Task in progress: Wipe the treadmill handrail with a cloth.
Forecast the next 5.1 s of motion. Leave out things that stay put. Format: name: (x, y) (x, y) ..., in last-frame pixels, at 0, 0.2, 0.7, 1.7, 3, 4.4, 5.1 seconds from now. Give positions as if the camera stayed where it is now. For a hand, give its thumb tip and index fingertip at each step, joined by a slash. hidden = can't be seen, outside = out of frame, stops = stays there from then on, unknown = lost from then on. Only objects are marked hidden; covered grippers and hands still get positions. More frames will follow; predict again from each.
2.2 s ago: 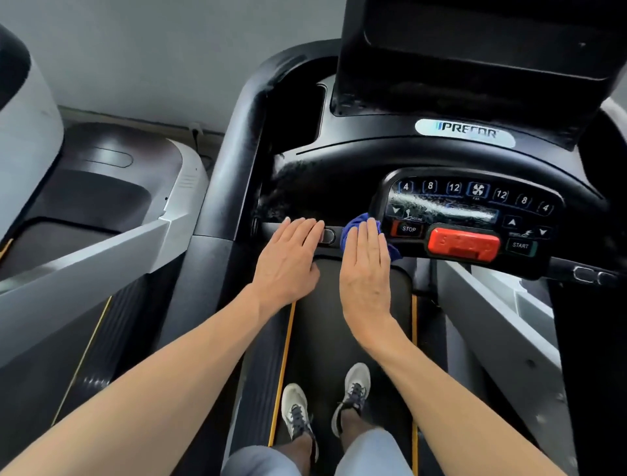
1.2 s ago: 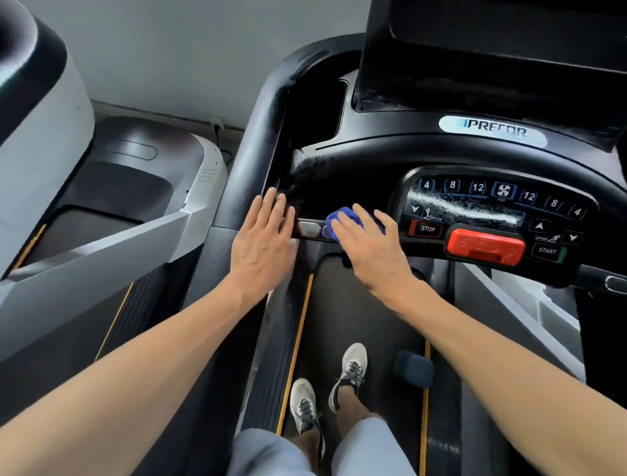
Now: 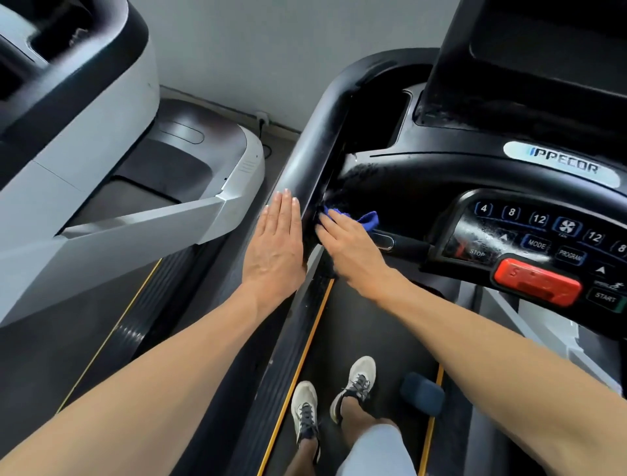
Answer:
blue cleaning cloth: (355, 219) (367, 233) (319, 211) (323, 214) (373, 227) (354, 235) (396, 311)
left hand: (296, 249)/(288, 198) (296, 248)/(289, 197) (298, 255)/(287, 196) (300, 265)/(305, 208) (314, 265)/(333, 228) (316, 269)/(334, 230) (387, 271)/(379, 242)
right hand: (340, 248)/(325, 227) (364, 266)/(345, 240) (316, 225)/(321, 204) (326, 250)/(318, 228) (384, 264)/(369, 237) (363, 264)/(350, 235) (406, 301)/(400, 269)

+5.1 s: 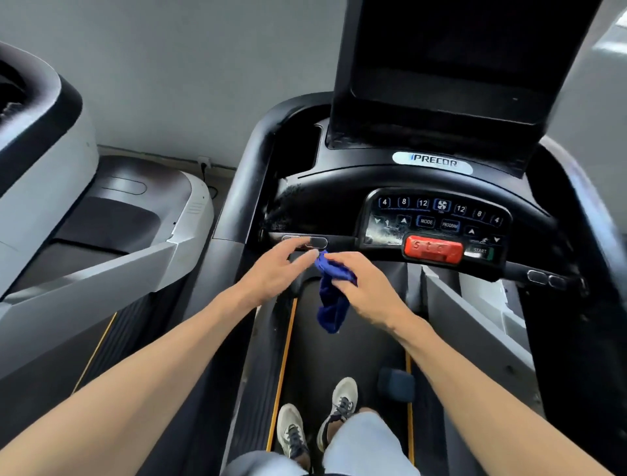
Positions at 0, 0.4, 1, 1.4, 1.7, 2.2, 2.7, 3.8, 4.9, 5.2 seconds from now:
blue cleaning cloth: (333, 290) (388, 269) (487, 267) (501, 290) (484, 288) (505, 247) (497, 239) (508, 293) (533, 295) (494, 348)
left hand: (318, 258)/(312, 239) (357, 251)/(359, 244) (460, 240)/(466, 250) (498, 265)/(496, 258) (475, 247)/(481, 257) (482, 208)/(479, 192) (518, 212)/(475, 189) (515, 238)/(509, 249) (510, 289)/(504, 286) (479, 340)/(473, 337)
right hand: (339, 279)/(330, 256) (395, 276)/(411, 263) (520, 265)/(507, 257) (537, 268)/(524, 262) (536, 270)/(535, 254) (564, 244)/(557, 228) (573, 188)/(563, 180) (541, 272)/(515, 273) (561, 301)/(556, 296) (513, 354)/(508, 353)

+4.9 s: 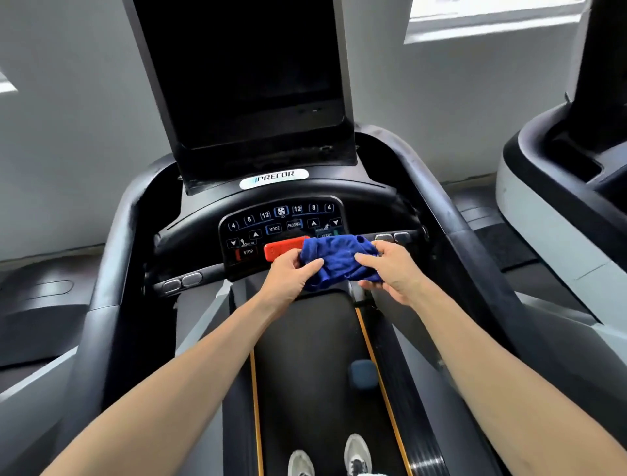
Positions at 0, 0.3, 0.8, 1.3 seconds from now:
blue cleaning cloth: (338, 259) (361, 310) (368, 373) (366, 375)
left hand: (320, 262)/(319, 260) (346, 309)/(344, 307) (357, 371)/(355, 368) (355, 374)/(354, 371)
right hand: (355, 256)/(354, 253) (376, 308)/(373, 309) (379, 373)/(379, 371) (378, 374)/(378, 374)

